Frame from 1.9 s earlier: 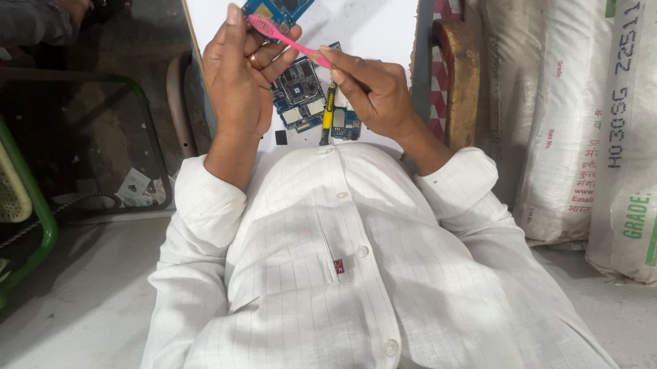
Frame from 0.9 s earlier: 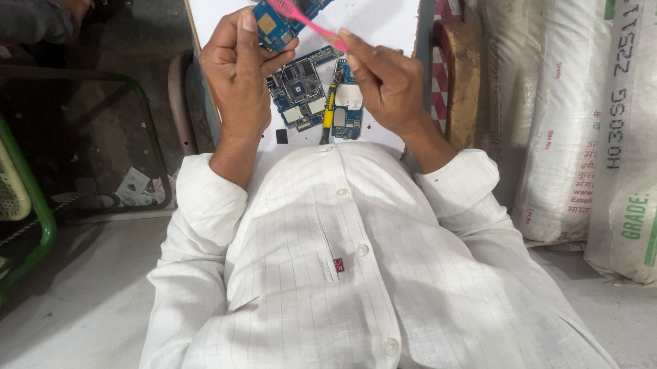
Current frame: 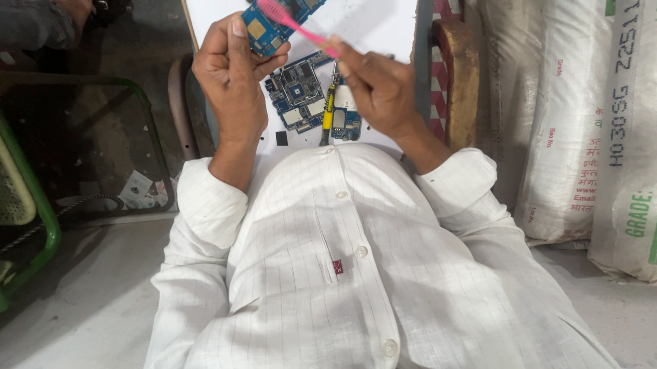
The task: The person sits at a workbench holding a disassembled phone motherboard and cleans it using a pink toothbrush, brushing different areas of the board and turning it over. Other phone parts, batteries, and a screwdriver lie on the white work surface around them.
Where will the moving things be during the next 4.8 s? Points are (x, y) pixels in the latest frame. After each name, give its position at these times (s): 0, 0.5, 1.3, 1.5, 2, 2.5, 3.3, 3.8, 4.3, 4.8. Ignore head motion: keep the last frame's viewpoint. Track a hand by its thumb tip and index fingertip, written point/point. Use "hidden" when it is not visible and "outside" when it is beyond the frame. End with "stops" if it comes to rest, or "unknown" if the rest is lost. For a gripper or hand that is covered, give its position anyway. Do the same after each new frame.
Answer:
blue phone motherboard with screen: (284, 15) (275, 13) (292, 18) (302, 24) (269, 12) (305, 21) (250, 15) (241, 12) (249, 18) (221, 35)
pink toothbrush: (318, 40) (325, 40) (321, 39) (324, 38) (314, 47) (334, 33) (324, 43) (323, 42) (329, 32) (334, 51)
left hand: (234, 26)/(258, 19) (234, 23)/(257, 13) (269, 35)/(271, 18) (276, 38)/(279, 20) (242, 23)/(246, 14) (274, 34)/(277, 22) (225, 22)/(229, 19) (213, 22)/(217, 18) (215, 30)/(216, 19) (170, 6)/(192, 26)
right hand: (342, 66)/(336, 40) (344, 63)/(338, 35) (339, 62)/(334, 33) (340, 61)/(335, 33) (337, 68)/(329, 43) (349, 58)/(348, 25) (344, 66)/(341, 39) (342, 65)/(337, 37) (343, 60)/(343, 31) (356, 58)/(345, 41)

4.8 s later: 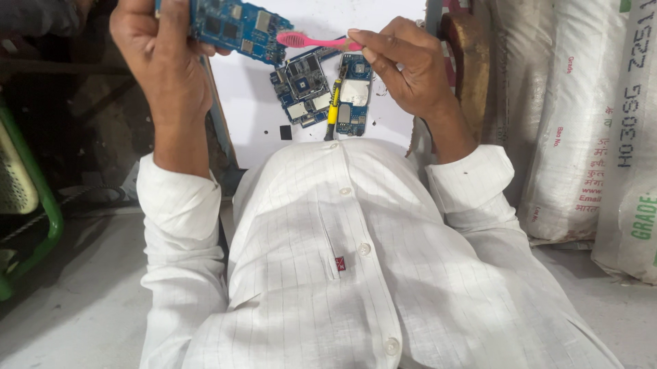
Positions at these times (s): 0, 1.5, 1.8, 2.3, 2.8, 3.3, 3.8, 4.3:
blue phone motherboard with screen: (226, 25) (329, 50) (329, 48) (330, 50) (335, 50) (339, 54) (340, 54) (331, 55)
pink toothbrush: (341, 44) (398, 32) (395, 31) (387, 33) (384, 31) (383, 32) (383, 32) (375, 32)
left hand: outside/(196, 15) (292, 69)/(295, 48) (307, 76)/(279, 5) (311, 72)/(294, 29) (320, 60)/(310, 41) (327, 66)/(316, 52) (327, 67)/(318, 53) (318, 62)/(309, 49)
right hand: (363, 52)/(352, 33) (364, 81)/(369, 51) (362, 78)/(364, 44) (358, 69)/(363, 40) (349, 61)/(367, 17) (352, 57)/(370, 22) (349, 54)/(366, 20) (343, 66)/(360, 23)

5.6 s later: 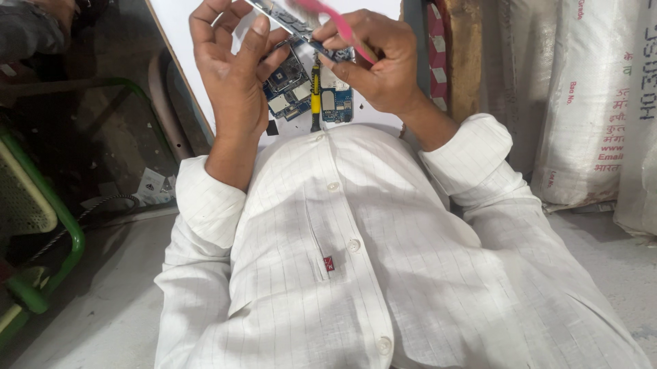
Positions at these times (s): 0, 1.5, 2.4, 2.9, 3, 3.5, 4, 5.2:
blue phone motherboard with screen: (293, 26) (302, 45) (304, 48) (303, 51) (302, 53) (306, 51) (305, 55) (319, 51)
pink toothbrush: (337, 19) (322, 11) (323, 19) (320, 28) (320, 30) (326, 20) (325, 20) (347, 21)
left hand: (259, 25)/(232, 3) (269, 44)/outside (275, 48)/(259, 8) (285, 52)/(257, 14) (286, 51)/(258, 15) (283, 60)/(258, 15) (265, 41)/(261, 18) (289, 44)/(287, 23)
right hand: (328, 62)/(330, 47) (324, 55)/(322, 46) (326, 56)/(324, 45) (326, 59)/(323, 51) (325, 62)/(323, 55) (329, 57)/(328, 48) (330, 57)/(328, 52) (324, 58)/(331, 31)

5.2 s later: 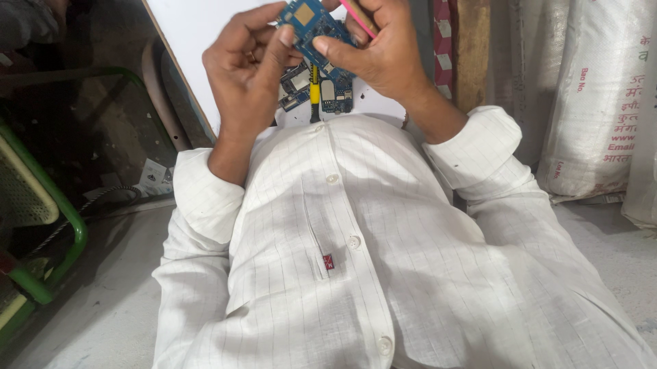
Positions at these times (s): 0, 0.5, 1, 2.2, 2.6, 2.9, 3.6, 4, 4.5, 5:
blue phone motherboard with screen: (318, 38) (303, 29) (303, 33) (301, 37) (301, 45) (301, 46) (300, 47) (301, 44) stops
pink toothbrush: (347, 5) (360, 2) (348, 9) (341, 11) (326, 13) (323, 13) (323, 12) (328, 10) (329, 6) (325, 19)
left hand: (286, 31)/(283, 8) (249, 14)/(258, 6) (265, 23)/(261, 5) (253, 19)/outside (248, 18)/(252, 2) (245, 16)/(256, 4) (243, 17)/(254, 7) (238, 14)/(252, 3) (236, 12)/(255, 4) (250, 20)/(252, 7)
right hand: (323, 45)/(330, 16) (353, 5)/(336, 20) (333, 33)/(337, 37) (333, 36)/(341, 47) (332, 44)/(342, 58) (334, 46)/(344, 62) (333, 45)/(344, 62) (336, 41)/(343, 58) (336, 40)/(343, 57) (331, 45)/(340, 57)

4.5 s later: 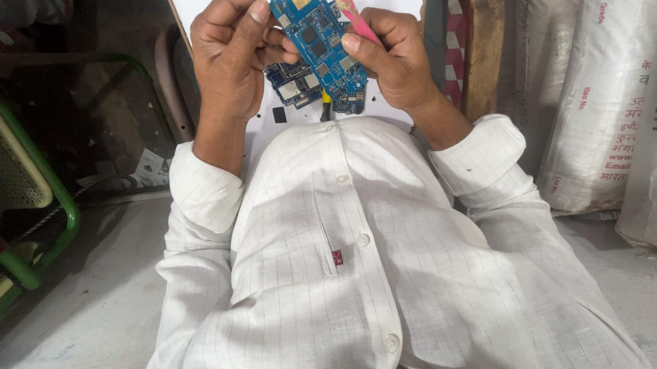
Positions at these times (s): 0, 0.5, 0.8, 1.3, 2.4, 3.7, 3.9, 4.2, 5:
pink toothbrush: (348, 7) (342, 20) (344, 18) (348, 11) (349, 13) (355, 6) (347, 12) stops
left hand: (257, 6)/outside (268, 16)/(271, 3) (265, 9)/(272, 1) (264, 6)/(274, 0) (268, 14)/(272, 4) (260, 7)/(272, 4) (262, 6)/(269, 7) stops

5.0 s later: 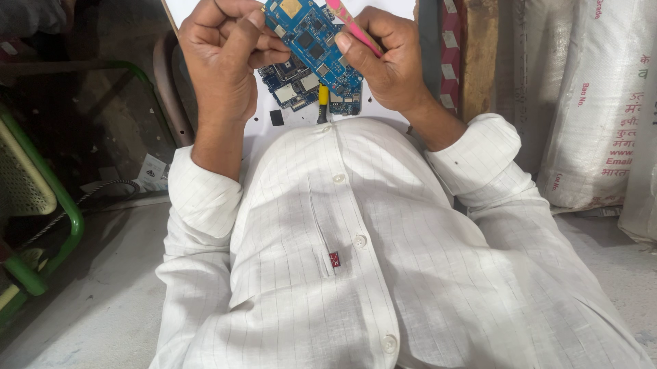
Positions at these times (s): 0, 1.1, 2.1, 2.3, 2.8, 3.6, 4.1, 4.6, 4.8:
blue phone motherboard with screen: (312, 42) (307, 56) (315, 38) (315, 34) (315, 36) (311, 42) (312, 42) (313, 33) (299, 21)
pink toothbrush: (342, 13) (318, 34) (347, 7) (350, 6) (350, 7) (338, 13) (340, 12) (350, 7) (353, 3)
left hand: (255, 11)/(260, 14) (263, 17)/(269, 14) (263, 15)/(266, 3) (264, 17)/(267, 2) (263, 13)/(263, 4) (255, 12)/(259, 11) (255, 11)/(260, 9) (266, 16)/outside (249, 10)/outside
right hand: (343, 41)/(353, 57) (332, 56)/(344, 66) (345, 35)/(352, 50) (347, 33)/(351, 47) (347, 33)/(353, 51) (342, 43)/(351, 56) (342, 43)/(352, 56) (346, 30)/(350, 49) (356, 28)/(348, 40)

